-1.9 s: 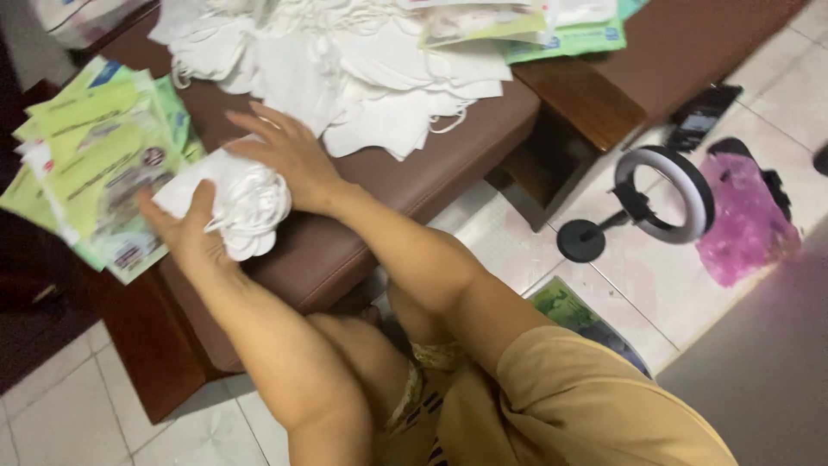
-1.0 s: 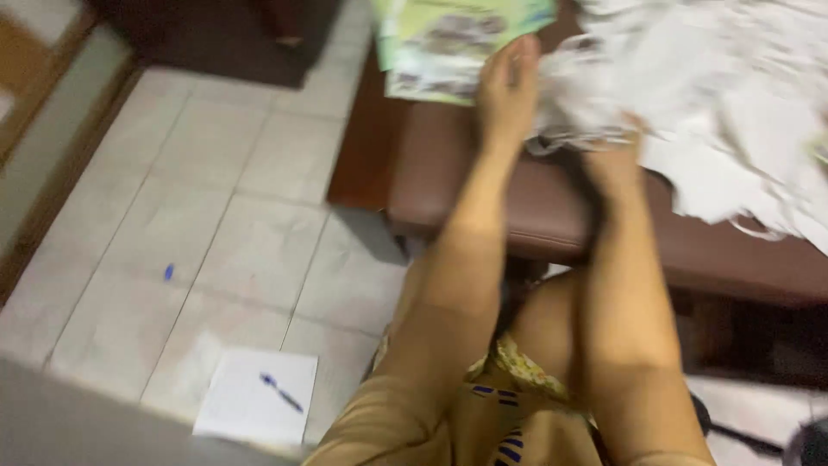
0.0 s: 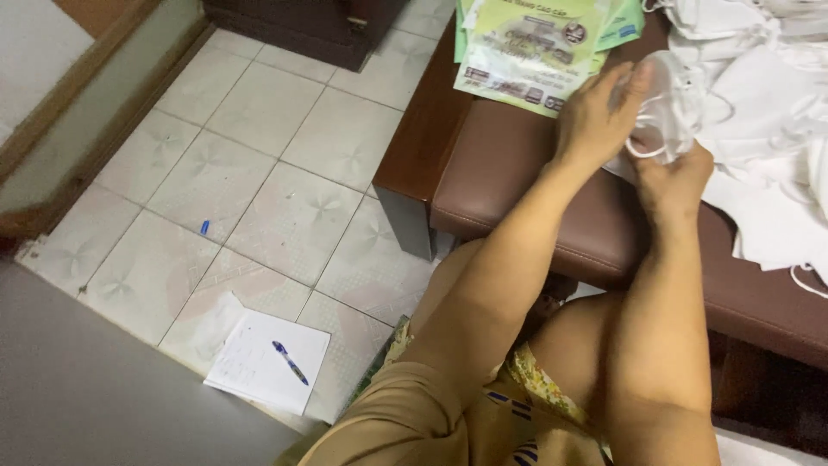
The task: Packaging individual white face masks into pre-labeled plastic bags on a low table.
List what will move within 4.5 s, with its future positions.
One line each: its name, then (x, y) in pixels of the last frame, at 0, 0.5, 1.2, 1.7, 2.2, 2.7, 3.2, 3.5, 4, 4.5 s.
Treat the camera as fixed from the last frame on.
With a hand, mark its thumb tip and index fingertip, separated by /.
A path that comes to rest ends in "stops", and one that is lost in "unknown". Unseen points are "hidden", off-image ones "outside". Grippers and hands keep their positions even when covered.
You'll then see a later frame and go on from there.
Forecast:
stack of white face masks: (664, 106) (669, 98) (661, 84) (695, 89) (694, 89) (653, 93) (652, 104) (651, 104) stops
left hand: (644, 80)/(629, 70) (626, 64)/(604, 52) (627, 104)/(628, 83) (623, 71)/(652, 72) (660, 81)/(656, 69) (616, 57)/(622, 83) (623, 63)/(627, 80) stops
right hand: (635, 144)/(651, 129) (653, 149)/(658, 131) (754, 119)/(772, 98) (724, 120)/(737, 93) (723, 121)/(755, 104) (705, 129)/(688, 101) (693, 121)/(693, 105) (711, 123)/(701, 104) (714, 124)/(694, 110) (687, 130)/(690, 111)

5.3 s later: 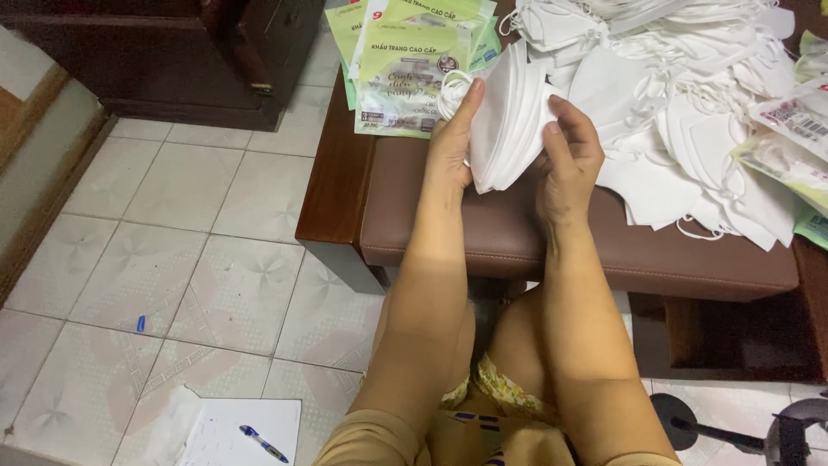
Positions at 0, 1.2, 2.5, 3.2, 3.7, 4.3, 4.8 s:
right hand: (549, 130)/(555, 103) (539, 140)/(546, 109) (533, 138)/(557, 98) (534, 135)/(544, 107) (525, 134)/(529, 113) (533, 133)/(527, 116) (525, 141)/(532, 114)

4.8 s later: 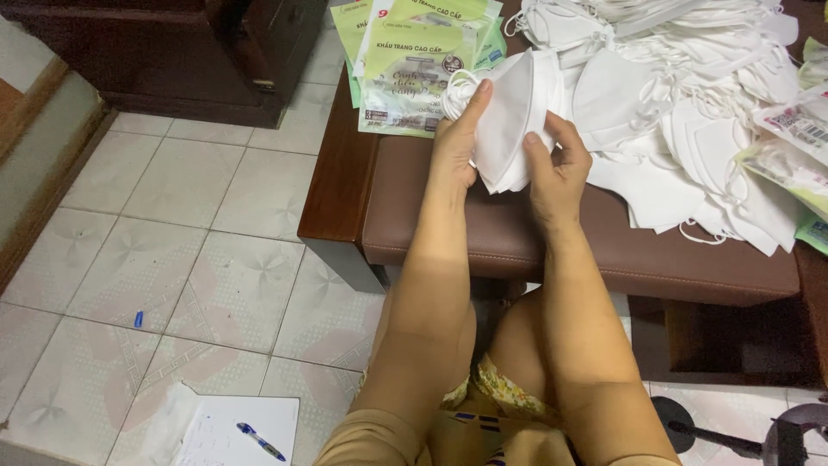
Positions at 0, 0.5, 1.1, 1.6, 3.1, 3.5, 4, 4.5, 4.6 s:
stack of white face masks: (515, 120) (520, 126) (539, 111) (636, 85) (497, 129) (507, 118) (498, 151) stops
single white face mask: hidden hidden hidden (546, 167) (619, 187) stops
left hand: (484, 89)/(491, 96) (496, 94)/(495, 103) (492, 91)/(473, 84) (536, 171)/(522, 145) (485, 163)/(475, 146) (502, 153)/(488, 123) (512, 110)/(510, 99) (512, 113)/(512, 107) (489, 107)/(488, 100)
right hand: (531, 142)/(537, 116) (523, 140)/(545, 112) (549, 135)/(584, 102) (624, 119)/(681, 113) (500, 162)/(532, 121) (518, 143)/(538, 117) (497, 164)/(502, 131) (491, 168)/(496, 138) (501, 164)/(500, 133)

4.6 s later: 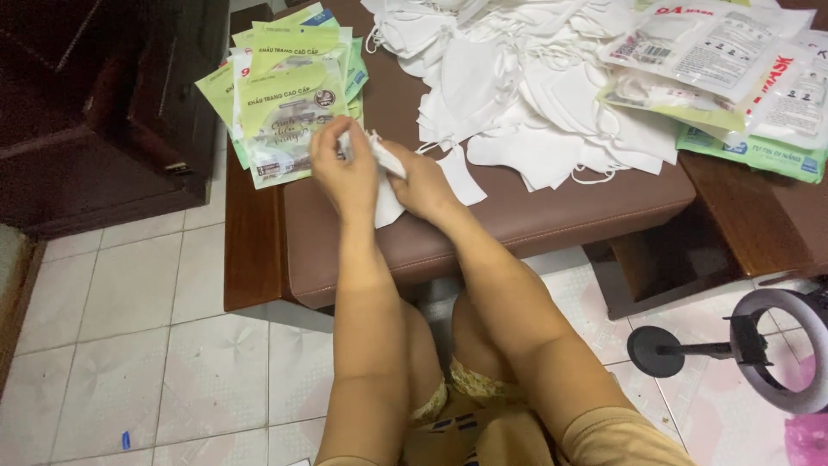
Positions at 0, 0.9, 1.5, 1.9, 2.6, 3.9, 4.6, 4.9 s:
stack of white face masks: (382, 166) (415, 119) (426, 108) (445, 101) (464, 96) (467, 95) (464, 97) (403, 144)
light green plastic mask bag: (295, 123) (295, 123) (313, 159) (356, 121) (386, 114) (365, 180) (349, 173) (337, 185)
left hand: (356, 128)/(352, 122) (300, 152)/(291, 155) (284, 135)/(211, 140) (384, 157)/(410, 141) (415, 159)/(388, 131) (443, 159)/(409, 142) (400, 176)/(392, 158) (402, 169)/(395, 156)
right hand: (393, 174)/(381, 145) (421, 129)/(441, 118) (427, 123)/(445, 115) (433, 123)/(453, 112) (450, 115)/(474, 106) (476, 104)/(505, 103) (466, 104)/(494, 105) (434, 153)/(437, 112)

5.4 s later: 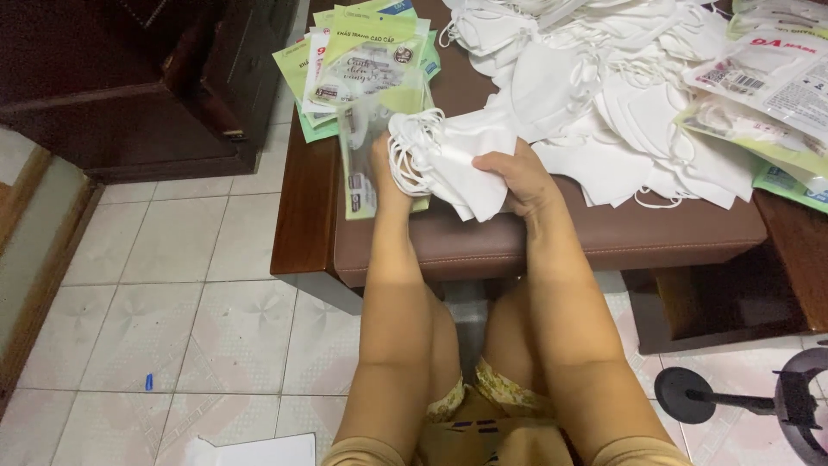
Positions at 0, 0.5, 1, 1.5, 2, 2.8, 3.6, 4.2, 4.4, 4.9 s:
stack of white face masks: (455, 158) (439, 237) (441, 242) (461, 229) (457, 165) (450, 166) (441, 165) (494, 145) (496, 149) (462, 141)
light green plastic mask bag: (378, 149) (401, 158) (387, 154) (403, 165) (386, 152) (381, 166) (451, 150) (500, 154) (496, 149) (460, 146)
left hand: (439, 164)/(435, 158) (421, 170)/(425, 169) (430, 183)/(443, 176) (402, 155)/(414, 138) (401, 143)/(403, 130) (437, 136)/(439, 125) (518, 189)/(531, 175) (454, 141)/(454, 144) (461, 125)/(389, 111) (457, 149)/(442, 149)
right hand: (481, 163)/(480, 141) (450, 222)/(429, 185) (450, 229)/(433, 203) (481, 212)/(468, 190) (478, 165)/(483, 137) (460, 163)/(465, 139) (475, 159)/(487, 141) (483, 153)/(507, 121) (483, 150)/(512, 114) (473, 132)/(487, 116)

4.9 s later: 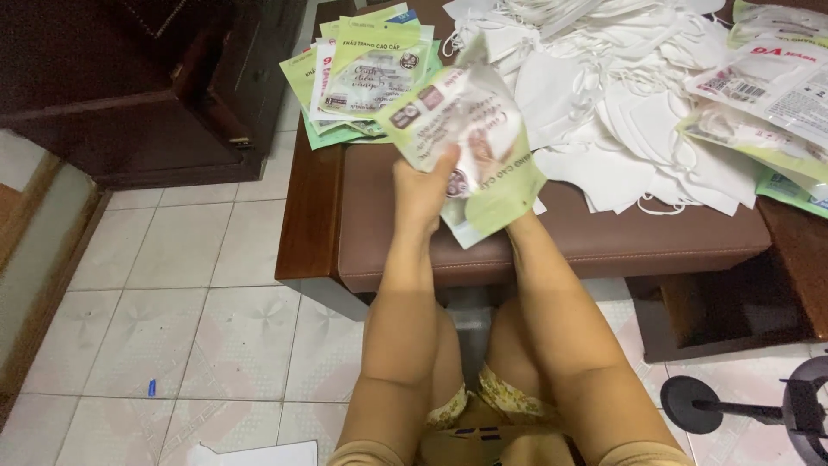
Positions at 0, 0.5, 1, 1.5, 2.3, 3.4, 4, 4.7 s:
stack of white face masks: (468, 140) (453, 174) (439, 175) (436, 195) (534, 81) (753, 77) stops
light green plastic mask bag: (466, 145) (466, 166) (433, 151) (425, 165) (535, 52) (751, 69) stops
light green plastic mask bag: (371, 70) (371, 70) (371, 70) (371, 70) (371, 70) (360, 73) (386, 183) (386, 183)
left hand: (461, 149)/(447, 150) (448, 176)/(444, 154) (384, 133)/(367, 123) (384, 137)/(365, 134) (323, 144)/(307, 143) (256, 189)/(246, 180) (281, 181)/(266, 176) (375, 142)/(371, 134)
right hand: (477, 134)/(491, 118) (534, 109)/(471, 117) (468, 173)/(471, 134) (445, 190)/(451, 152) (557, 116)/(558, 111) (405, 122)/(393, 101) (475, 112)/(479, 92) (508, 142)/(502, 131)

